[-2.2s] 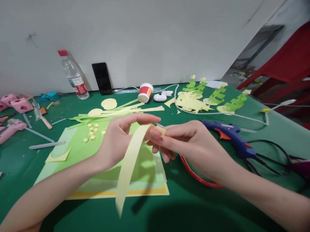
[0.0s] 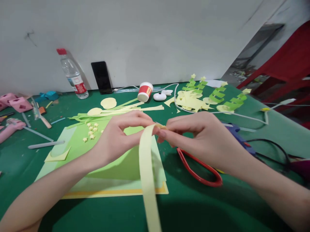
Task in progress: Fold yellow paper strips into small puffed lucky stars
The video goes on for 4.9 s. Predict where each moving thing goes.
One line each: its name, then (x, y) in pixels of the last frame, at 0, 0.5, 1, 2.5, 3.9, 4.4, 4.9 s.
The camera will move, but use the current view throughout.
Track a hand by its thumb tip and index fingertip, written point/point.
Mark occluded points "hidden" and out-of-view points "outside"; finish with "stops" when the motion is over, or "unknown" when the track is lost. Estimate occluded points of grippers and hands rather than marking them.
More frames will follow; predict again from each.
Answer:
yellow paper strip: (146, 151) (127, 137) (123, 135) (131, 139) (160, 149) (156, 140) (147, 143)
left hand: (158, 131)/(161, 137) (142, 140)/(143, 147) (142, 148)/(142, 147) (142, 148)/(142, 147) (143, 150)/(144, 147) (140, 145)/(141, 153) (143, 150)/(142, 161)
right hand: (158, 133)/(175, 150) (141, 148)/(144, 156) (141, 151)/(144, 159) (144, 148)/(146, 155) (142, 151)/(144, 161) (143, 149)/(150, 158) (141, 152)/(152, 160)

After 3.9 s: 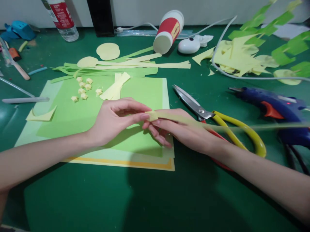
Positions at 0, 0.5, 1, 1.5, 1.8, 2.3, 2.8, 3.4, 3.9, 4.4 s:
yellow paper strip: (179, 119) (176, 104) (158, 109) (162, 104) (163, 101) (123, 156) (172, 94) (128, 109) (128, 107) (128, 98)
left hand: (150, 118)/(153, 113) (147, 110)/(146, 122) (149, 118)/(145, 132) (147, 117)/(144, 131) (145, 117)/(141, 130) (144, 121)/(136, 133) (147, 116)/(154, 115) (149, 115)/(148, 115) (149, 115)/(145, 115) (149, 120)/(149, 118)
right hand: (148, 120)/(148, 133) (151, 116)/(158, 130) (148, 120)/(160, 133) (155, 118)/(152, 122) (155, 119)/(151, 126) (154, 124)/(150, 125) (155, 114)/(155, 116) (154, 116)/(155, 118) (154, 119)/(151, 119) (146, 121)/(148, 132)

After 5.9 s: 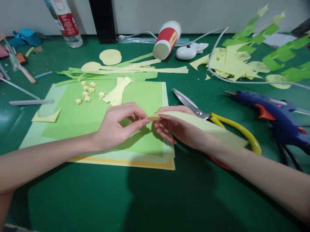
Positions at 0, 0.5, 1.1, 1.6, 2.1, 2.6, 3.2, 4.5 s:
yellow paper strip: (182, 118) (172, 102) (170, 102) (169, 104) (165, 116) (148, 147) (148, 108) (140, 110)
left hand: (150, 123)/(149, 126) (150, 121)/(148, 127) (148, 120)/(146, 130) (153, 126)/(145, 136) (148, 121)/(143, 133) (146, 112)/(137, 135) (150, 122)/(152, 123) (150, 119)/(152, 119)
right hand: (155, 115)/(158, 128) (154, 121)/(157, 128) (155, 120)/(163, 132) (153, 120)/(157, 128) (155, 123)/(149, 127) (155, 131)/(148, 127) (153, 124)/(155, 131) (153, 126)/(156, 127)

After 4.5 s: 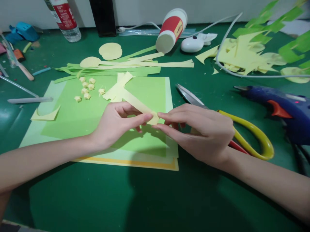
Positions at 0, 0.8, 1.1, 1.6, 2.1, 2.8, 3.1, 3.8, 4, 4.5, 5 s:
yellow paper strip: (141, 108) (169, 108) (170, 107) (169, 109) (165, 113) (163, 113) (164, 112) (159, 118) (156, 125) (154, 141) (157, 118)
left hand: (153, 117)/(155, 117) (156, 125)/(155, 123) (157, 124)/(155, 123) (155, 123)/(150, 138) (154, 125)/(149, 139) (155, 127)/(151, 143) (157, 129)/(155, 141) (155, 132)/(157, 144) (154, 134)/(154, 147) (155, 136)/(145, 150) (150, 117)/(156, 123)
right hand: (156, 125)/(159, 126) (157, 121)/(165, 128) (158, 120)/(168, 133) (155, 119)/(159, 132) (157, 121)/(156, 128) (159, 120)/(164, 132) (159, 119)/(165, 130) (161, 123)/(159, 130) (162, 127)/(155, 134) (160, 133)/(155, 134) (156, 128)/(160, 133)

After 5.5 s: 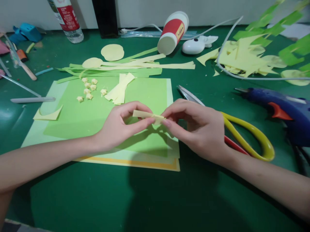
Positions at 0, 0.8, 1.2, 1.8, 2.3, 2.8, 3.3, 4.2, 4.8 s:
yellow paper strip: (151, 117) (150, 114) (151, 114) (162, 121) (162, 112) (159, 122) (160, 119) (163, 127) (159, 118)
left hand: (156, 121)/(153, 119) (155, 116)/(152, 116) (157, 122)/(154, 121) (154, 122)/(168, 122) (151, 120)/(168, 115) (155, 120)/(159, 120) (157, 125)/(157, 121) (157, 126)/(161, 128) (156, 119)/(153, 122)
right hand: (161, 123)/(161, 123) (158, 123)/(159, 120) (159, 122)/(160, 131) (163, 120)/(169, 132) (158, 119)/(166, 124) (157, 129)/(165, 133) (161, 122)/(166, 128) (156, 136)/(166, 130) (160, 120)/(162, 124)

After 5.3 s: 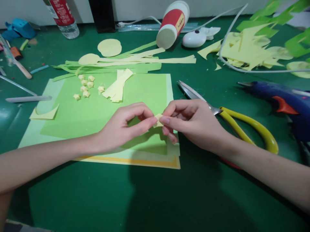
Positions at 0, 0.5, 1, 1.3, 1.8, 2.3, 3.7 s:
yellow paper strip: (158, 121) (159, 121) (160, 121) (159, 115) (155, 118) (155, 115) (150, 119)
left hand: (158, 119)/(154, 130) (156, 126)/(156, 129) (159, 129)/(156, 133) (156, 124)/(153, 129) (154, 118)/(153, 132) (152, 115)/(152, 118) (154, 123)/(150, 139)
right hand: (155, 127)/(165, 126) (158, 123)/(166, 126) (160, 119)/(164, 126) (159, 119)/(161, 122) (154, 120)/(158, 119) (153, 105)/(154, 132) (189, 115)/(181, 97)

